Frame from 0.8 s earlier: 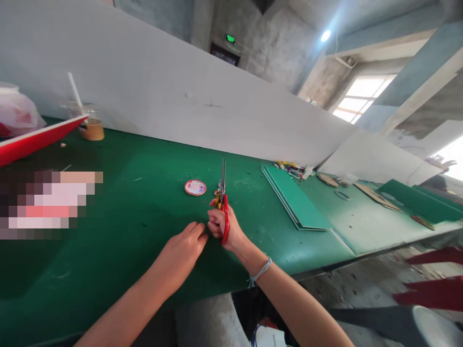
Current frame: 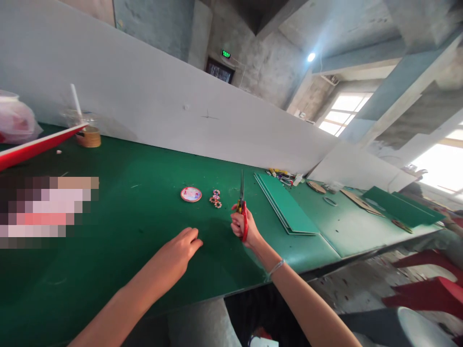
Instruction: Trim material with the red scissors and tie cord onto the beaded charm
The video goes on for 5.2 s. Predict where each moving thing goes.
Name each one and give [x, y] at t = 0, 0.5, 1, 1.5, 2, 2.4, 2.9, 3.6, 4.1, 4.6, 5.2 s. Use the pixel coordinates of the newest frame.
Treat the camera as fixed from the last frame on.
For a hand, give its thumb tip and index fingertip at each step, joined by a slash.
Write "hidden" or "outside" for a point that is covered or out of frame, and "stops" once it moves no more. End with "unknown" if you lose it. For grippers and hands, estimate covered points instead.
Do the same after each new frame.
red-handled scissors: [242, 205] [255, 206] [246, 211] [247, 212] [250, 213] [227, 210] [230, 215] [228, 209] [225, 210] [246, 204] [249, 224]
left hand: [181, 249]/[202, 250] [185, 248]/[199, 252] [187, 248]/[204, 246] [182, 246]/[198, 250] [178, 257]/[205, 252] [184, 257]/[203, 252] [181, 257]/[206, 250] [188, 256]/[208, 252] [189, 255]/[207, 252] [180, 257]/[209, 250] [176, 256]/[208, 249]
right hand: [232, 215]/[235, 209] [247, 210]/[249, 208] [231, 216]/[233, 215] [232, 221]/[233, 217] [235, 223]/[234, 217] [213, 223]/[214, 215] [213, 231]/[213, 222] [213, 226]/[213, 216] [210, 227]/[210, 217] [234, 214]/[237, 206] [222, 249]/[221, 252]

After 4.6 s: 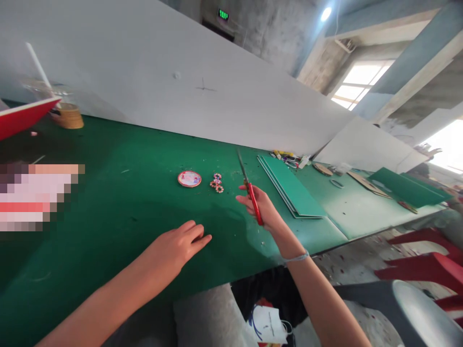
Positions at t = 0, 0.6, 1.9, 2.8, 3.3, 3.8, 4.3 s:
red-handled scissors: [250, 189] [254, 210] stops
thin copper-colored cord: hidden hidden hidden [208, 237] [209, 246] [171, 214] [198, 228]
left hand: [179, 246]/[210, 238] [174, 246]/[209, 236] [178, 241]/[185, 242] [168, 238]/[170, 242] [157, 235]/[160, 234] [207, 244]/[216, 236] [214, 242]/[224, 258]
right hand: [236, 200]/[239, 191] [224, 236]/[223, 240] [238, 239]/[231, 238] [247, 235]/[238, 237] [260, 232]/[252, 234] [223, 255]/[222, 265] [216, 286]/[223, 300]

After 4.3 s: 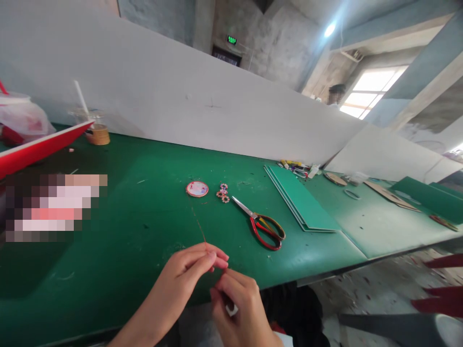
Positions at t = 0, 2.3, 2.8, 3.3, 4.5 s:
thin copper-colored cord: [203, 236] [194, 262] [197, 260] [187, 240] hidden
left hand: [218, 251]/[227, 268] [201, 207]/[206, 219] [197, 203]/[204, 219] [170, 191]/[182, 201] [149, 219]/[152, 213]

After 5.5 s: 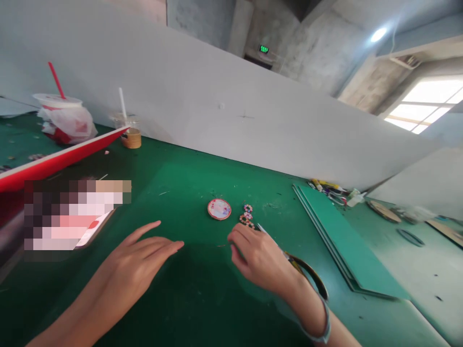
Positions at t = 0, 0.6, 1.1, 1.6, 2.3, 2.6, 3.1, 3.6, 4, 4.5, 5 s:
thin copper-colored cord: [221, 245] [217, 244] [214, 243] [219, 242] [221, 235] [227, 237] [241, 240] [233, 247] hidden hidden hidden
left hand: [166, 254]/[183, 248] [196, 255]/[210, 253] [196, 247]/[201, 245] [190, 245]/[196, 247] [184, 241]/[190, 241] [185, 237]/[191, 234] [209, 268]/[217, 270] [203, 271]/[209, 276] [200, 270]/[207, 275] [199, 265]/[203, 271] [198, 259]/[199, 267]
right hand: [234, 245]/[231, 249] [216, 257]/[216, 259] [230, 246]/[226, 247] [243, 243]/[239, 242] [252, 237]/[247, 236] [274, 219]/[269, 212] [226, 240]/[227, 271] [254, 223]/[259, 248] [271, 218]/[277, 242] [280, 214]/[285, 236] [285, 213]/[290, 233]

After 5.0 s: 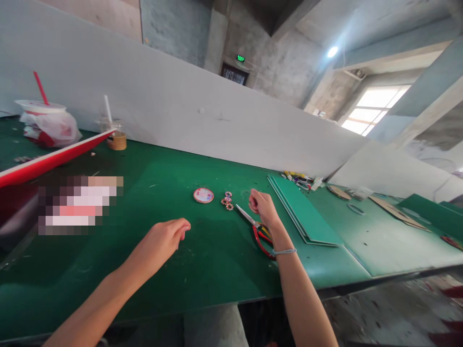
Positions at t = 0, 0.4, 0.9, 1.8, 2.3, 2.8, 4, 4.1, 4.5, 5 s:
thin copper-colored cord: hidden hidden hidden [204, 229] [207, 221] [210, 218] [216, 221] [216, 221] [219, 218] [219, 180]
left hand: [186, 227]/[187, 235] [185, 229]/[189, 235] [187, 227]/[189, 234] [194, 230]/[195, 237] [192, 230]/[194, 237] [192, 230]/[193, 236] [192, 235]/[194, 247] [192, 235]/[195, 247] [191, 236]/[195, 248] [180, 217]/[183, 221]
right hand: [251, 189]/[255, 204] [252, 188]/[257, 204] [255, 187]/[260, 201] [210, 210]/[213, 226] [215, 206]/[219, 222] [225, 200]/[229, 216] [235, 199]/[243, 213] [237, 199]/[246, 213] [246, 196]/[253, 209] [255, 187]/[250, 200]

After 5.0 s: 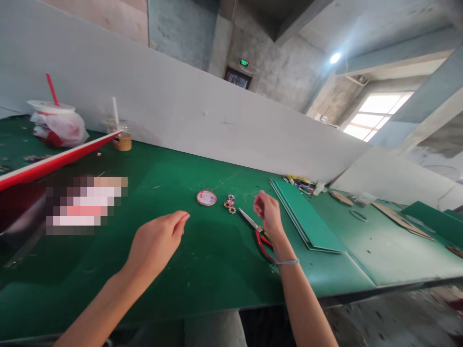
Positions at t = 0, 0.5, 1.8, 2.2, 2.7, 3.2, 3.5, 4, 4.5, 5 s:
thin copper-colored cord: hidden hidden hidden hidden [196, 226] [200, 235] [228, 196] [221, 185] [221, 186] [220, 192]
thin copper-colored cord: [224, 183] [209, 217] [248, 196] [247, 198] [229, 188] [217, 197] [237, 187] [236, 186] [237, 186] [236, 191]
left hand: [186, 219]/[188, 223] [200, 228]/[205, 237] [195, 232]/[198, 232] [188, 215]/[189, 217] [195, 206]/[196, 199] [210, 211]/[210, 208] [217, 221]/[218, 224] [215, 221]/[214, 224] [216, 222]/[219, 225] [215, 220]/[218, 222]
right hand: [260, 190]/[255, 204] [210, 206]/[214, 222] [253, 190]/[254, 202] [256, 190]/[256, 203] [214, 232]/[204, 246] [206, 229]/[201, 238] [222, 205]/[218, 214] [214, 211]/[213, 216] [211, 214]/[212, 220] [211, 212]/[217, 220]

